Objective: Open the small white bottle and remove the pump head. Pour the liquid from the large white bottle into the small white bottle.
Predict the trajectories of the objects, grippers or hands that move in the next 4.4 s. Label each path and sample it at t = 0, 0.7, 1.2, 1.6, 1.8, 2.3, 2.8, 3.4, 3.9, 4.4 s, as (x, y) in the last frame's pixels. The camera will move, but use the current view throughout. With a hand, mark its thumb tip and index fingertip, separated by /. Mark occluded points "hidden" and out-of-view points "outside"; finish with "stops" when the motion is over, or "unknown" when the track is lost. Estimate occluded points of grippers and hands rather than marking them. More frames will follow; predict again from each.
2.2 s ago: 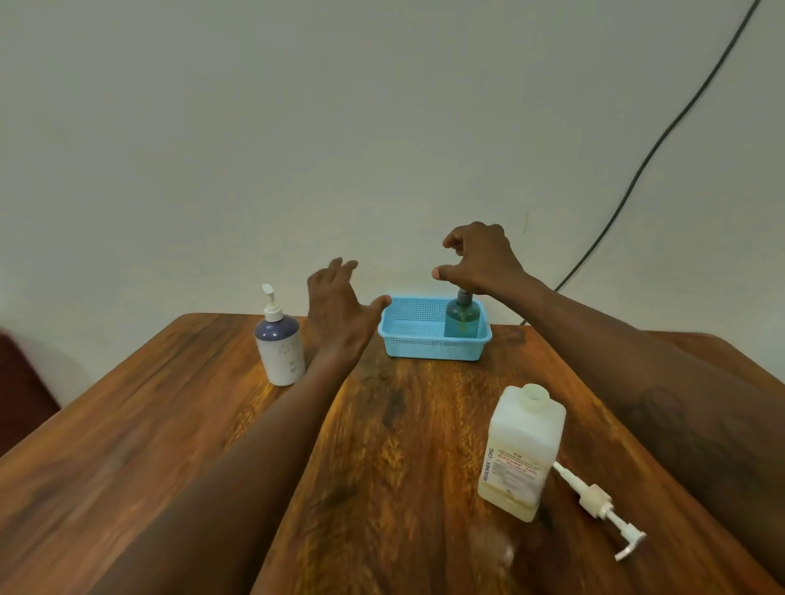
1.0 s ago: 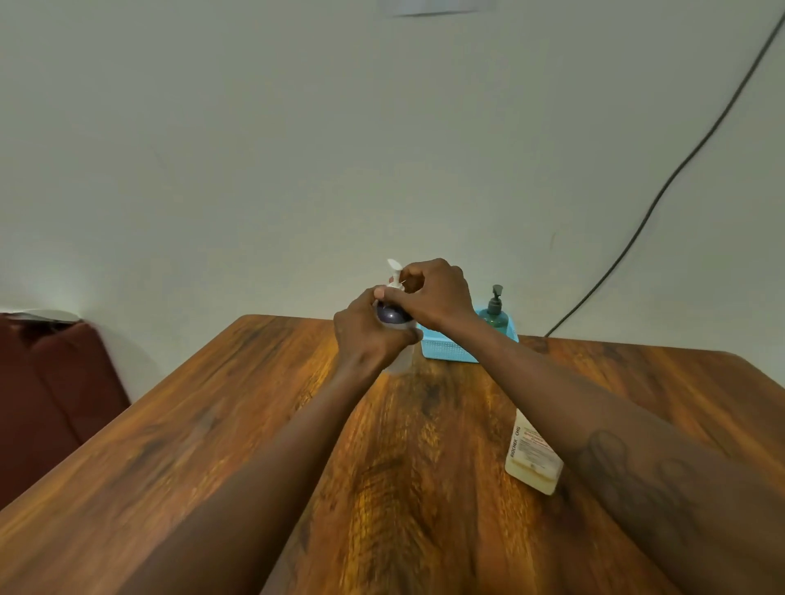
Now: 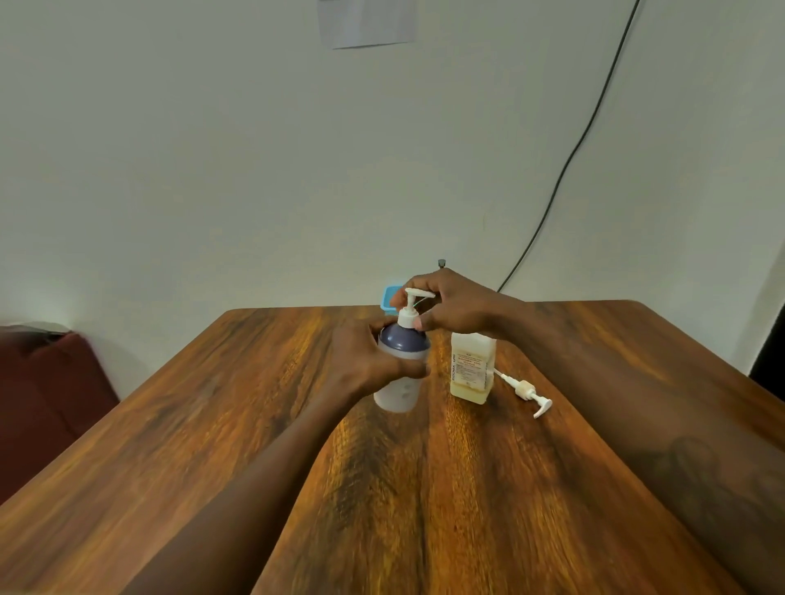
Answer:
small white bottle with purple top: (400, 367) (389, 390) (363, 379) (383, 377) (384, 376) (409, 355) (422, 357) (416, 363) stops
short white pump head: (410, 310) (424, 315) (426, 355) (423, 411) stops
large white rectangular bottle: (472, 364) (472, 364) (472, 364) (472, 364) (472, 364) (472, 364) (474, 356) (468, 323) (470, 318) (471, 314)
left hand: (426, 362)/(408, 323) (404, 391)/(390, 351) (383, 376)/(356, 342) (402, 377)/(375, 338) (404, 375)/(377, 337) (431, 356)/(406, 318) (447, 358)/(424, 323) (441, 362)/(419, 327) stops
right hand: (415, 331)/(398, 306) (429, 326)/(421, 305) (424, 362)/(430, 343) (419, 413)/(431, 408) (415, 401)/(431, 403) (448, 334)/(468, 300) (457, 359)/(480, 323) (453, 335)/(467, 294) (461, 337)/(465, 290) (465, 335)/(457, 290)

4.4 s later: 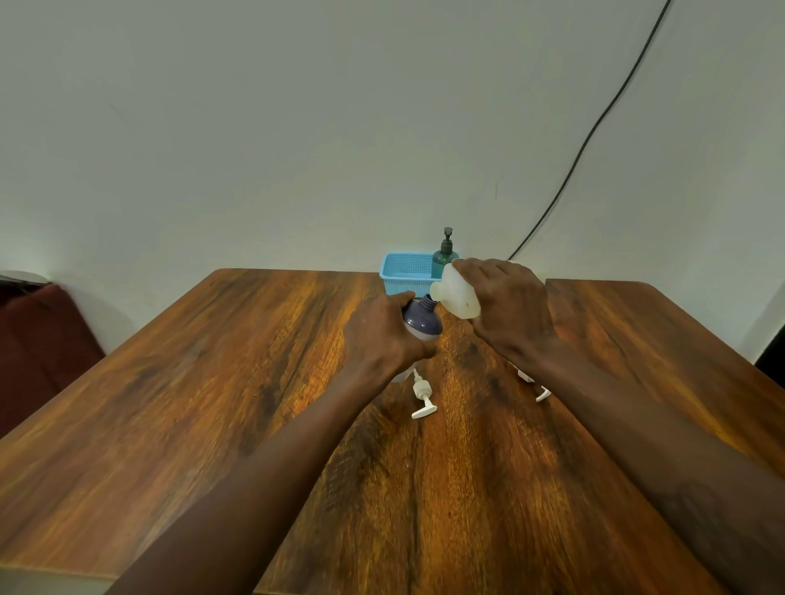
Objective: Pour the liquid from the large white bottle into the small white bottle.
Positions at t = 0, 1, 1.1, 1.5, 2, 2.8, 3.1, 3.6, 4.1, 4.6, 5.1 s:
left hand: (441, 343)/(420, 302) (436, 348)/(417, 309) (436, 349)/(417, 309) (437, 348)/(416, 311) (438, 348)/(418, 309) (436, 350)/(416, 313) (436, 350)/(416, 316) stops
right hand: (471, 312)/(468, 262) (473, 313)/(462, 267) (473, 313)/(462, 267) (472, 314)/(461, 267) (470, 313)/(461, 266) (471, 312)/(458, 268) (469, 313)/(456, 268) (469, 312)/(453, 269) stops

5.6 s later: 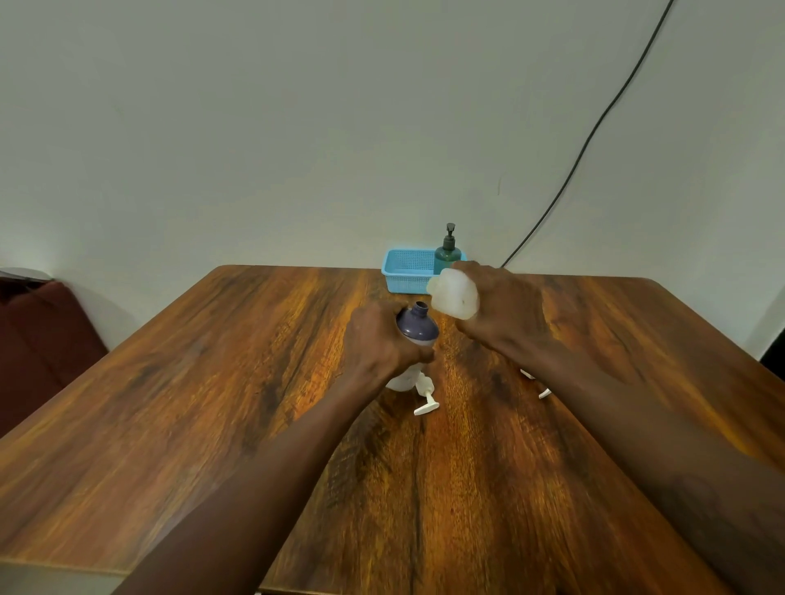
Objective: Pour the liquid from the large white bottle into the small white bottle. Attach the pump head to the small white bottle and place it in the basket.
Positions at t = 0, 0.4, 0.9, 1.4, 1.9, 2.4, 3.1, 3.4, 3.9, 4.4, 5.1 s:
small white bottle with purple top: (411, 347) (405, 351) (399, 350) (373, 355) (365, 351) (358, 351) (365, 349) (377, 352) (379, 339) (380, 333) (392, 317)
short white pump head: (426, 390) (426, 390) (426, 390) (422, 391) (408, 329) (402, 333) (415, 236) (425, 220) (379, 265) (389, 276) (401, 254)
large white rectangular bottle: (465, 299) (463, 333) (462, 335) stops
left hand: (436, 350)/(419, 317) (434, 353)/(414, 313) (427, 350)/(400, 308) (397, 354)/(368, 307) (387, 349)/(356, 309) (380, 349)/(352, 308) (389, 344)/(364, 308) (399, 353)/(379, 310) (404, 335)/(381, 293) (406, 326)/(380, 298) (419, 310)/(395, 276)
right hand: (450, 319)/(457, 269) (447, 334)/(475, 296) (435, 329)/(464, 269) (434, 393)/(402, 382) (428, 324)/(412, 319) (411, 333)/(407, 320) (414, 234)/(409, 234) (427, 218)/(418, 212) (383, 273)/(390, 255) (377, 293)/(396, 280) (379, 271)/(389, 231)

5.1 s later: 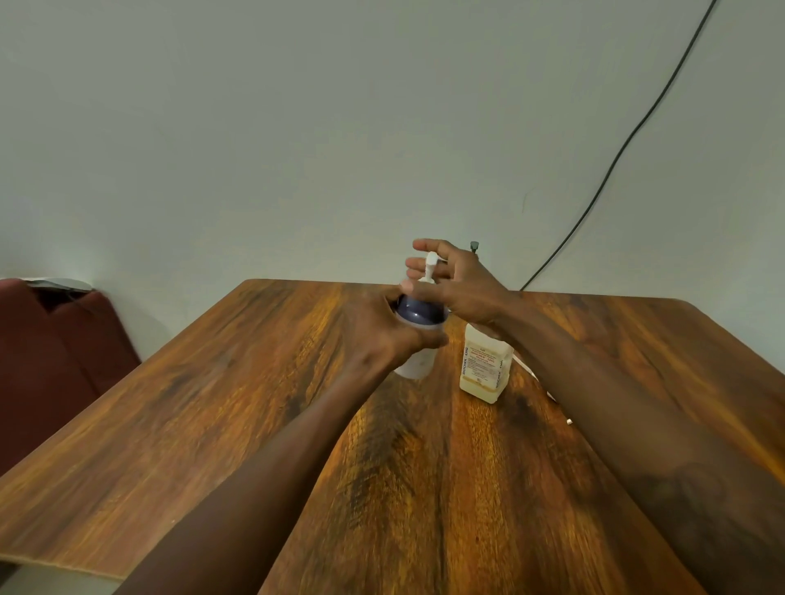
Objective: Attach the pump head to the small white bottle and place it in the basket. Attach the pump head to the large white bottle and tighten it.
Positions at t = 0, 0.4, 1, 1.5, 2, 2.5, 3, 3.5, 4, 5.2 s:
small white bottle with purple top: (418, 336) (421, 339) (420, 337) (422, 304) (425, 251) (428, 266) (431, 275) (437, 270) stops
short white pump head: (428, 275) (427, 280) (422, 277) (421, 254) (427, 217) (430, 239) (430, 248) (437, 246) stops
large white rectangular bottle: (487, 361) (487, 361) (487, 361) (487, 361) (487, 361) (487, 361) (487, 361) (487, 361) (487, 352) (436, 348)
long white pump head: (548, 394) (548, 394) (548, 394) (548, 394) (548, 394) (548, 394) (548, 394) (548, 394) (556, 391) (514, 205)
left hand: (445, 330)/(422, 296) (446, 334)/(427, 306) (449, 324)/(423, 305) (445, 293)/(425, 287) (448, 250)/(425, 233) (450, 268)/(430, 251) (448, 280)/(421, 262) (486, 276)/(467, 272) (523, 350)/(480, 308) (463, 347)/(430, 303)
right hand: (406, 290)/(416, 251) (400, 295)/(425, 251) (411, 288)/(429, 269) (419, 253)/(430, 264) (421, 213)/(431, 211) (429, 236)/(431, 238) (438, 249)/(441, 251) (498, 279)/(492, 274) (555, 383)/(541, 386) (518, 202)/(516, 185)

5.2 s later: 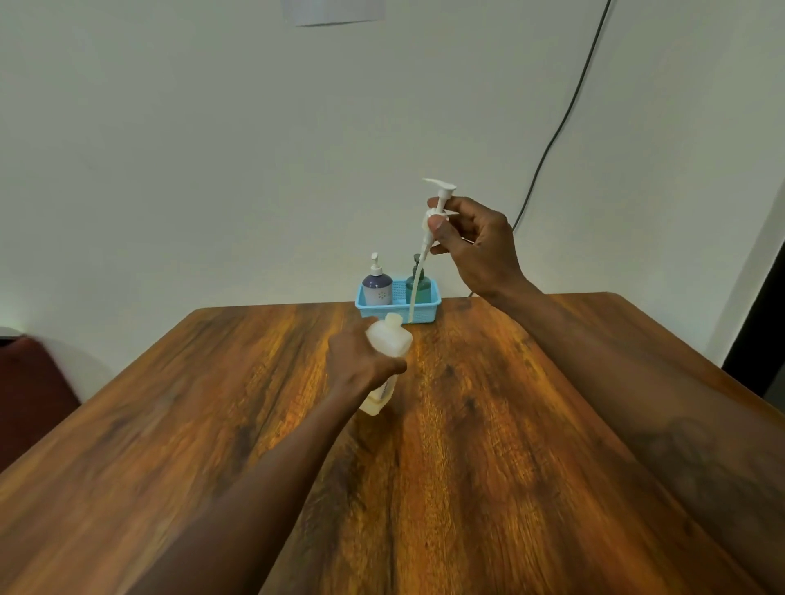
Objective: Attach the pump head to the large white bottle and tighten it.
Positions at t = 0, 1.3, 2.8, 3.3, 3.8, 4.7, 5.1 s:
large white rectangular bottle: (384, 362) (406, 331) (414, 325) (409, 331) (414, 324) (415, 319) (419, 316)
long white pump head: (434, 221) (410, 259) (416, 253) (417, 260) (431, 252) (419, 252) (429, 247)
left hand: (406, 358)/(373, 319) (427, 306)/(393, 278) (431, 300)/(404, 278) (435, 307)/(403, 290) (444, 304)/(412, 284) (438, 297)/(409, 274) (446, 296)/(415, 275)
right hand: (435, 217)/(433, 203) (415, 269)/(407, 249) (417, 256)/(410, 245) (415, 262)/(412, 254) (399, 249)/(437, 262) (420, 272)/(410, 247) (399, 256)/(434, 249)

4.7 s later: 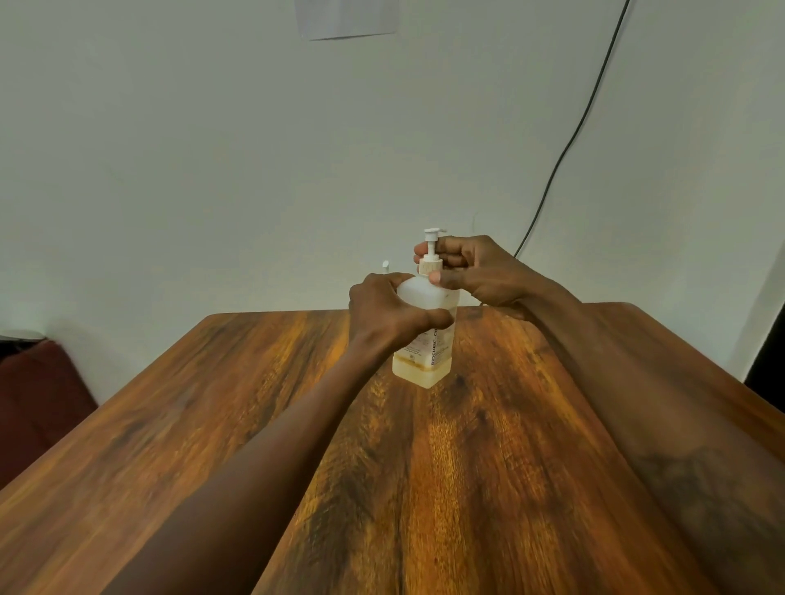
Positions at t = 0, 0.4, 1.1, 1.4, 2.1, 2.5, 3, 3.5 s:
large white rectangular bottle: (426, 329) (430, 325) (436, 327) (445, 330) (472, 319) (498, 299) (522, 284) (518, 279)
long white pump head: (430, 261) (440, 257) (438, 258) (451, 259) (465, 252) (505, 243) (520, 241) (521, 248)
left hand: (449, 307)/(420, 284) (457, 307)/(426, 285) (460, 305)/(426, 283) (465, 310)/(441, 285) (478, 295)/(468, 278) (506, 267)/(493, 251) (518, 265)/(512, 253) (524, 270)/(508, 258)
right hand: (431, 282)/(421, 257) (411, 266)/(445, 259) (426, 265)/(436, 248) (438, 266)/(436, 228) (457, 260)/(467, 238) (500, 249)/(509, 236) (524, 243)/(516, 235) (518, 252)/(520, 242)

